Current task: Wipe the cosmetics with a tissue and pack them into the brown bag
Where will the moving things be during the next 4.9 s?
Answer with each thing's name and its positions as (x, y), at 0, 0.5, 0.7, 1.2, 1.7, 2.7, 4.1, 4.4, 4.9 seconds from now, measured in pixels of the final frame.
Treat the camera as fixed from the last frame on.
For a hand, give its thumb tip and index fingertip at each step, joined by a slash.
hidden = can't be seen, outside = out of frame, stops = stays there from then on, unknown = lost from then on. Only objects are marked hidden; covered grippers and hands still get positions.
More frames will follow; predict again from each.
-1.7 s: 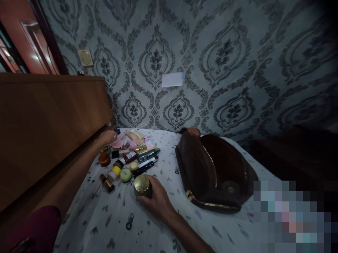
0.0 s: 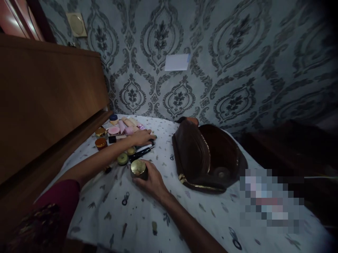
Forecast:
frosted jar with gold lid: (139, 169) (139, 170) (138, 170) (139, 173) (139, 174) (139, 174) (139, 172) (139, 172) (146, 176)
left hand: (152, 143)/(154, 140) (139, 144)/(141, 143) (124, 161)/(126, 158) (111, 169)/(114, 165) (109, 161)/(109, 154) (109, 153)/(106, 148) (133, 160)/(133, 159) (127, 163)/(126, 162) (150, 170)/(150, 170)
right hand: (135, 179)/(138, 162) (134, 179)/(138, 163) (134, 180)/(138, 163) (135, 181)/(138, 166) (136, 181)/(138, 166) (135, 181)/(138, 166) (134, 182)/(138, 166) (134, 182)/(138, 167) (138, 179)/(140, 173)

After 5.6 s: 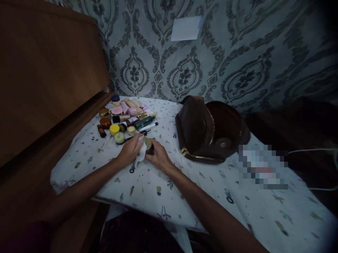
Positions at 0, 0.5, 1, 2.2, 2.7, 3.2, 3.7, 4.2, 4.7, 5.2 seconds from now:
white tissue: (141, 150) (140, 148) (134, 137) (138, 140) (141, 144) (140, 141) (135, 142) (141, 143) (135, 140) (142, 138)
left hand: (142, 140)/(144, 137) (147, 149)/(144, 134) (138, 137)/(136, 131) (143, 150)/(145, 129) (142, 142)/(149, 134) (143, 140)/(145, 136) (138, 135)/(139, 135) (145, 140)/(144, 136) (139, 136)/(138, 130) (145, 133)/(148, 134)
right hand: (143, 153)/(143, 141) (145, 150)/(148, 137) (143, 152)/(145, 139) (142, 150)/(145, 134) (143, 151)/(146, 137) (144, 152)/(145, 138) (143, 152)/(145, 138) (145, 151)/(144, 135) (142, 147)/(147, 138) (146, 147)/(151, 132)

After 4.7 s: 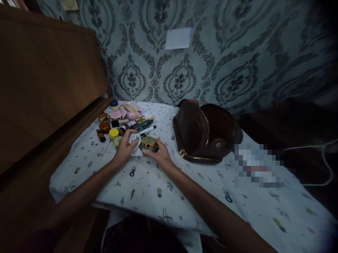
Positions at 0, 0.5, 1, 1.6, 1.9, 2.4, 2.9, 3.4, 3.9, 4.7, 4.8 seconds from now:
frosted jar with gold lid: (149, 144) (150, 144) (156, 143) (151, 147) (154, 144) (156, 142) (148, 146) (149, 147) stops
white tissue: (135, 143) (142, 141) (149, 144) (143, 145) (149, 147) (151, 145) (141, 139) (144, 141) (146, 147) (143, 142) (144, 143)
left hand: (139, 139)/(137, 133) (145, 136)/(147, 136) (150, 145)/(153, 139) (145, 139)/(149, 140) (152, 151)/(154, 136) (149, 149)/(154, 141) (139, 140)/(144, 134) (144, 139)/(145, 142) (149, 146)/(150, 145) (145, 140)/(146, 142) (146, 141)/(148, 142)
right hand: (142, 149)/(146, 141) (146, 149)/(150, 135) (152, 147)/(154, 137) (150, 153)/(149, 138) (152, 149)/(152, 138) (154, 145)/(156, 139) (150, 151)/(152, 140) (150, 152)/(151, 139) (149, 154)/(150, 139) (149, 154)/(148, 139) (151, 151)/(151, 137)

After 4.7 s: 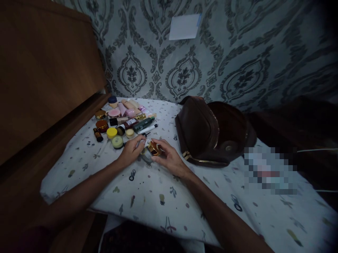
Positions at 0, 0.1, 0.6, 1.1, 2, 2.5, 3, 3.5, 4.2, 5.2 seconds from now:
frosted jar with gold lid: (150, 151) (152, 149) (151, 150) (150, 150) (148, 153) (148, 151) (154, 151) (149, 155) (151, 158) (149, 162)
white tissue: (144, 143) (145, 144) (144, 144) (141, 156) (144, 143) (146, 142) (151, 146) (144, 147) (148, 153) (142, 153)
left hand: (145, 141)/(147, 143) (147, 143)/(148, 143) (148, 140)/(149, 145) (149, 140)/(155, 149) (145, 137)/(144, 147) (147, 141)/(148, 147) (148, 154)/(151, 145) (145, 143)/(141, 152) (148, 149)/(148, 156) (146, 158)/(151, 147)
right hand: (150, 157)/(149, 140) (152, 154)/(152, 137) (152, 157)/(153, 140) (151, 158)/(151, 139) (146, 160)/(149, 140) (150, 155)/(150, 140) (149, 158)/(150, 148) (152, 163)/(148, 145) (153, 165)/(151, 148) (151, 169)/(148, 149)

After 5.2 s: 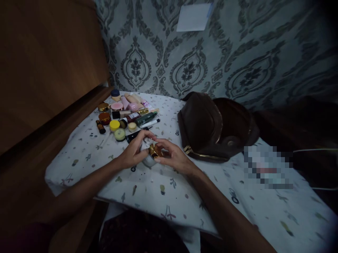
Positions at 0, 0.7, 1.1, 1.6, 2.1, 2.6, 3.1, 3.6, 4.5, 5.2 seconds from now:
frosted jar with gold lid: (152, 154) (152, 153) (157, 147) (151, 153) (152, 153) (153, 153) (151, 155) (156, 152) (156, 154) (151, 152)
left hand: (149, 150)/(154, 139) (151, 142)/(154, 141) (154, 152)/(161, 138) (150, 142)/(152, 133) (151, 141)/(148, 142) (151, 153)/(154, 143) (151, 142)/(153, 144) (152, 151)/(157, 137) (151, 144)/(150, 150) (149, 145)/(154, 142)
right hand: (154, 160)/(151, 142) (156, 158)/(154, 145) (154, 156)/(154, 140) (152, 162)/(151, 139) (149, 163)/(149, 144) (153, 159)/(153, 142) (156, 161)/(154, 140) (160, 153)/(155, 138) (162, 158)/(155, 144) (154, 160)/(155, 136)

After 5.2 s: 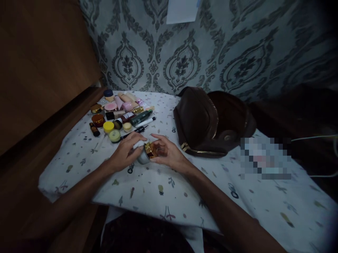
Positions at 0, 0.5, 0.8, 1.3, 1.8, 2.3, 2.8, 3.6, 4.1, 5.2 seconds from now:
frosted jar with gold lid: (146, 152) (156, 152) (144, 151) (142, 157) (147, 153) (156, 154) (148, 152) (149, 152) (146, 146) (151, 146)
white tissue: (139, 145) (148, 153) (139, 141) (131, 147) (142, 144) (151, 148) (142, 148) (137, 150) (141, 146) hidden
left hand: (143, 145)/(149, 142) (152, 157)/(160, 153) (144, 141)/(147, 140) (138, 146)/(139, 146) (150, 144)/(152, 145) (148, 166)/(155, 168) (136, 158)/(147, 148) (140, 152)/(146, 143) (137, 157)/(147, 144) (140, 162)/(152, 157)
right hand: (150, 161)/(149, 135) (147, 160)/(151, 132) (144, 161)/(151, 131) (139, 172)/(137, 150) (144, 165)/(145, 150) (146, 162)/(148, 152) (144, 165)/(145, 147) (145, 158)/(146, 143) (146, 151)/(145, 137) (160, 141)/(153, 141)

